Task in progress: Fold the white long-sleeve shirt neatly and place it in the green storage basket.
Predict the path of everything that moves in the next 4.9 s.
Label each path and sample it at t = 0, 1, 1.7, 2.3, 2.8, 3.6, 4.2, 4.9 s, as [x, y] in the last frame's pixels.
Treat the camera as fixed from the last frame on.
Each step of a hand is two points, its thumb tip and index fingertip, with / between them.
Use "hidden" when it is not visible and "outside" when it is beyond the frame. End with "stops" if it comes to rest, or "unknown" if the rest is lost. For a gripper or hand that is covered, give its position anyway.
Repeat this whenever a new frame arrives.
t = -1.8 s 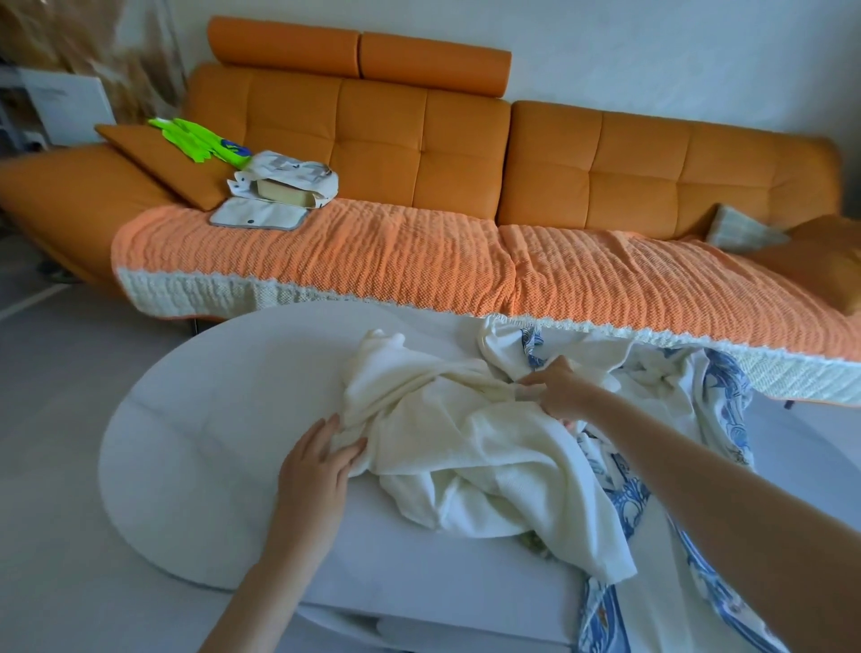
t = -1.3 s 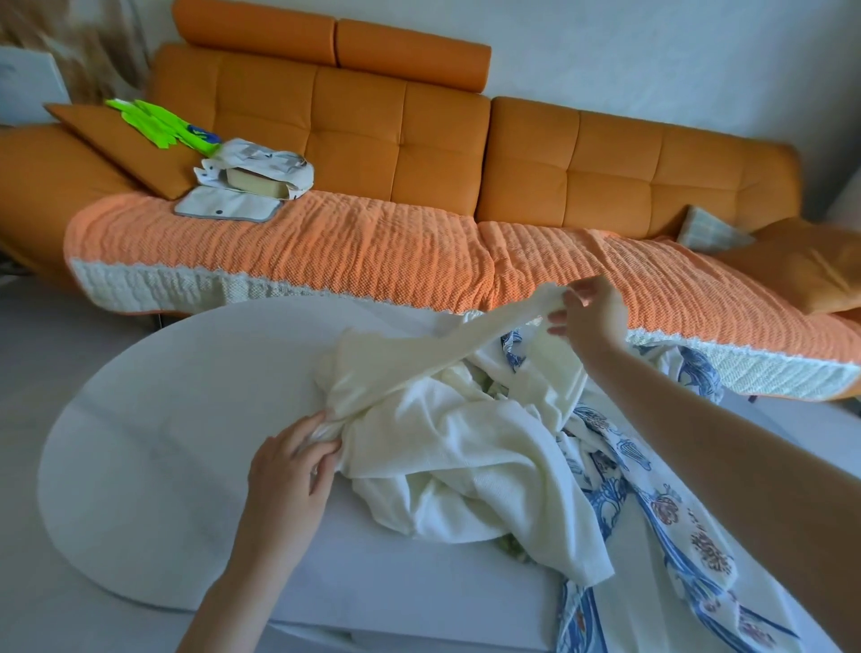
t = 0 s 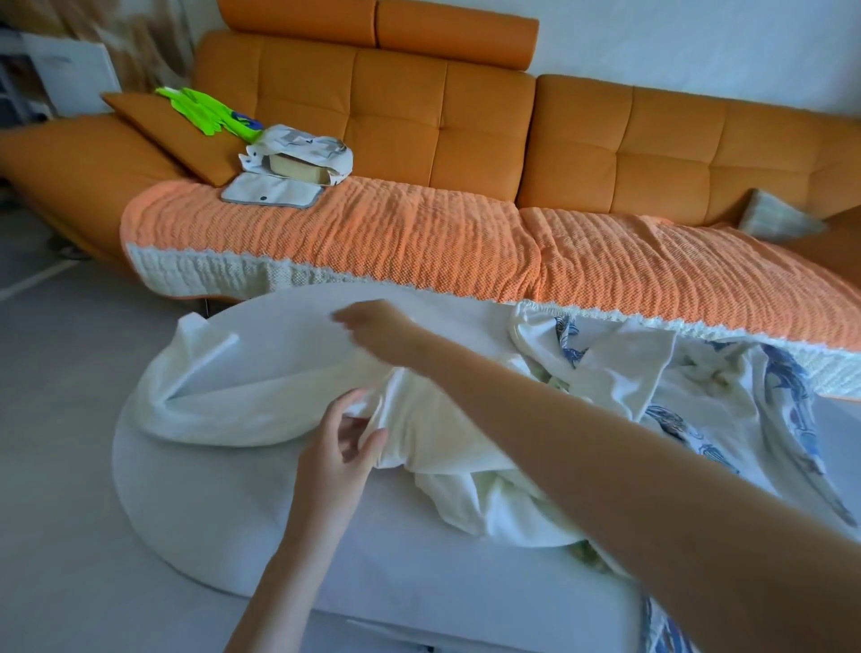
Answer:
white long-sleeve hooded shirt: [437, 438] [423, 403] [439, 423] [424, 435] [429, 458] [420, 490] [416, 486] [417, 429]
left hand: [388, 434]/[377, 399] [286, 405]/[265, 363] [356, 465]/[353, 430] [276, 400]/[254, 423] [312, 454]/[248, 384] [298, 479]/[308, 453] [398, 487]/[378, 425] [420, 408]/[386, 364]
right hand: [367, 331]/[364, 319] [510, 256]/[529, 228] [501, 419]/[510, 421] [543, 355]/[550, 367] [522, 568]/[533, 484] [565, 447]/[555, 445] [466, 379]/[506, 409] [497, 296]/[491, 287]

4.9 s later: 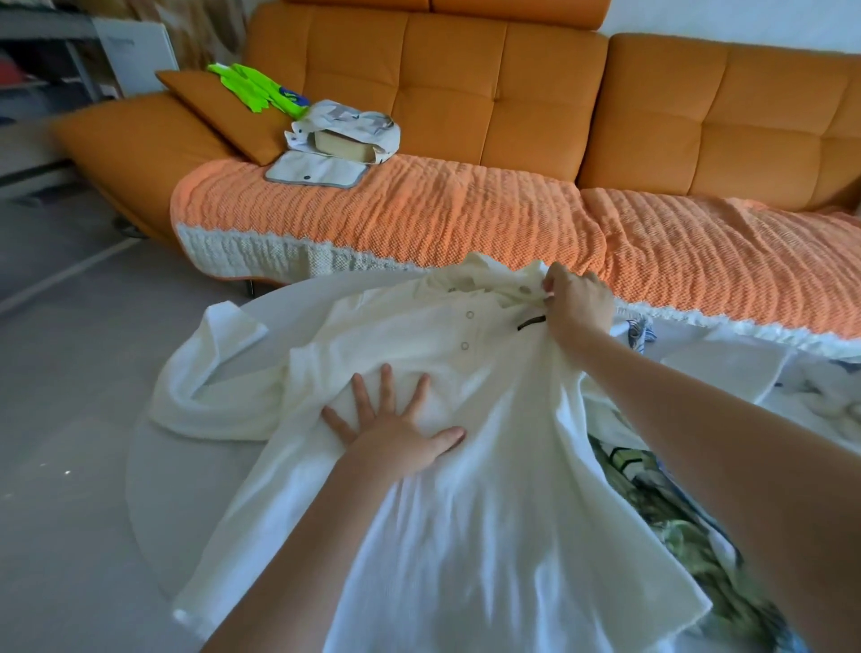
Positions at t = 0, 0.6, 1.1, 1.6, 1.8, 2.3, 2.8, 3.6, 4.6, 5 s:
white long-sleeve hooded shirt: [457, 444] [474, 431] [484, 442] [481, 447] [465, 443] [466, 457] [494, 475] [501, 511] [497, 537] [499, 555]
left hand: [463, 424]/[425, 369] [315, 384]/[288, 352] [354, 383]/[360, 354] [349, 367]/[343, 337] [338, 369]/[321, 339] [339, 421]/[335, 439] [369, 515]/[382, 537] [302, 586]/[287, 569] outside/[244, 652] [211, 645]/[249, 609]
right hand: [559, 294]/[552, 283] [511, 404]/[518, 343] [437, 453]/[425, 384] [453, 458]/[447, 375] [449, 475]/[445, 390] [549, 454]/[541, 429] [622, 555]/[656, 532] [726, 628]/[751, 586] outside outside

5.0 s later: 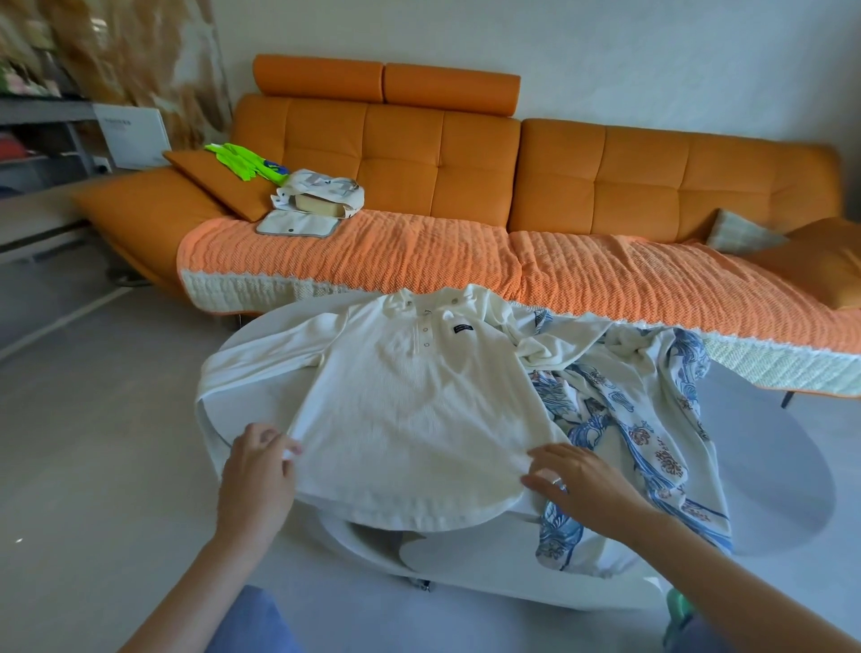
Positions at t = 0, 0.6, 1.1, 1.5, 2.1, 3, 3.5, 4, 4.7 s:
left hand: [276, 462]/[294, 449] [361, 439]/[346, 404] [485, 384]/[482, 359] [510, 399]/[500, 372] [514, 393]/[506, 377] [497, 387]/[502, 393] [505, 388]/[505, 370] [520, 399]/[518, 360] [510, 397]/[507, 374]
right hand: [525, 473]/[521, 466] [511, 460]/[510, 415] [525, 343]/[523, 336] [516, 351]/[533, 355] [522, 316]/[533, 338] [505, 325]/[514, 330] [524, 319]/[522, 309] [500, 301]/[501, 299] [516, 349]/[541, 366]

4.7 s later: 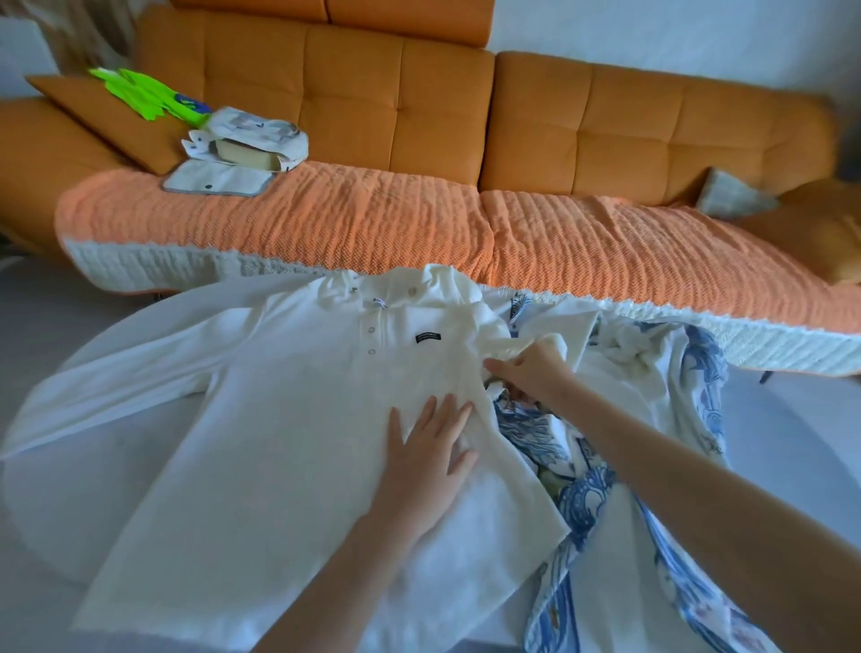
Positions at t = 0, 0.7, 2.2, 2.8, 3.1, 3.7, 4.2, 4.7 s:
white long-sleeve hooded shirt: [350, 444] [355, 443] [357, 471] [360, 454] [356, 449] [357, 450] [351, 446] [358, 431]
left hand: [476, 445]/[473, 399] [511, 583]/[513, 558] [289, 581]/[246, 498] [174, 456]/[153, 447] [171, 423]/[166, 427] [272, 461]/[264, 409] [459, 400]/[462, 371] [521, 390]/[513, 350]
right hand: [487, 358]/[520, 383] [510, 348]/[520, 367] [531, 527]/[568, 535] [502, 392]/[525, 418] [521, 396]/[529, 405] [446, 494]/[451, 419] [608, 339]/[603, 352] [565, 331]/[572, 306]

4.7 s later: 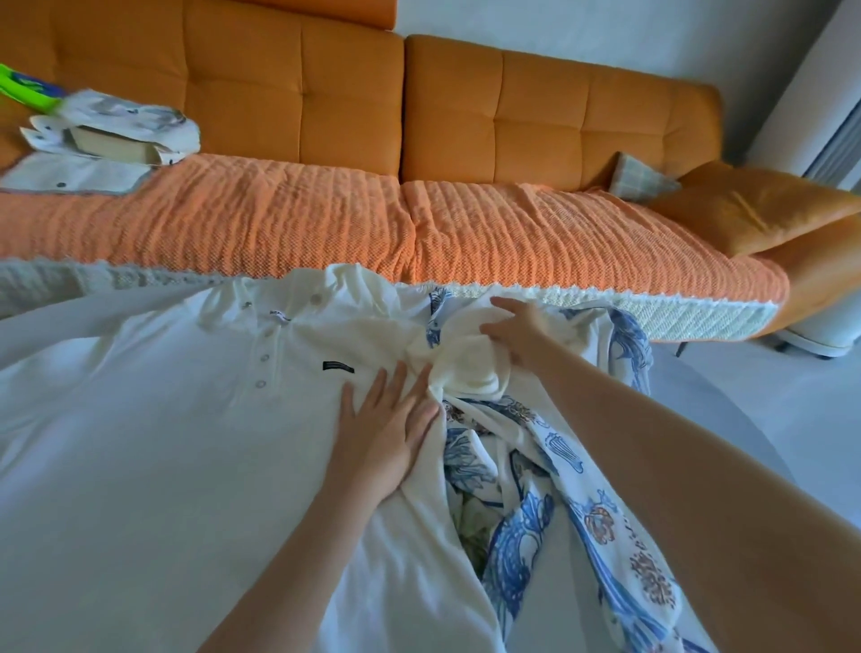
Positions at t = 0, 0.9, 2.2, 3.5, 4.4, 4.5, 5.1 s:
white long-sleeve hooded shirt: [242, 478] [254, 472] [282, 468] [256, 494] [279, 447] [275, 448] [258, 447]
left hand: [433, 406]/[426, 357] [451, 387]/[451, 366] [498, 403]/[527, 384] [155, 465]/[132, 417] [287, 379]/[299, 344] stops
right hand: [485, 328]/[491, 300] [696, 383]/[681, 346] [768, 465]/[750, 446] [309, 432]/[323, 381] [301, 271]/[328, 271] [300, 270]/[326, 285] [275, 245]/[279, 234]

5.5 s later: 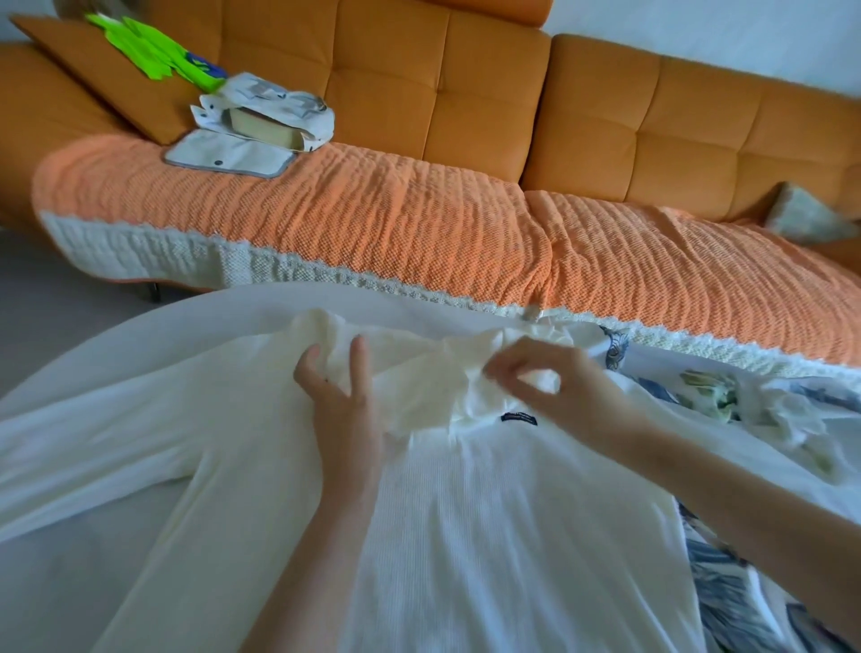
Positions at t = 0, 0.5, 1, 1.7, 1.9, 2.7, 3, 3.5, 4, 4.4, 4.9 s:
white long-sleeve hooded shirt: [430, 498] [429, 513] [441, 572] [431, 614] [428, 609] [434, 595] [431, 605] [432, 612] [430, 609] [427, 573] [431, 607]
left hand: [363, 341]/[330, 344] [374, 373]/[385, 341] [427, 482]/[406, 449] [366, 522]/[362, 505] [334, 482]/[343, 468] [413, 527]/[403, 491] [421, 556]/[326, 467] [370, 607]/[367, 515] [531, 622]/[502, 485] [516, 598]/[493, 528] [422, 567]/[426, 506]
right hand: [498, 380]/[485, 369] [489, 455]/[484, 446] [568, 537]/[542, 498] [547, 528]/[567, 586] [496, 529]/[530, 572] [541, 471]/[530, 463] [536, 505]/[573, 496] [570, 619]/[530, 542] [504, 411]/[513, 366] [497, 396]/[515, 354] [465, 603]/[460, 454]

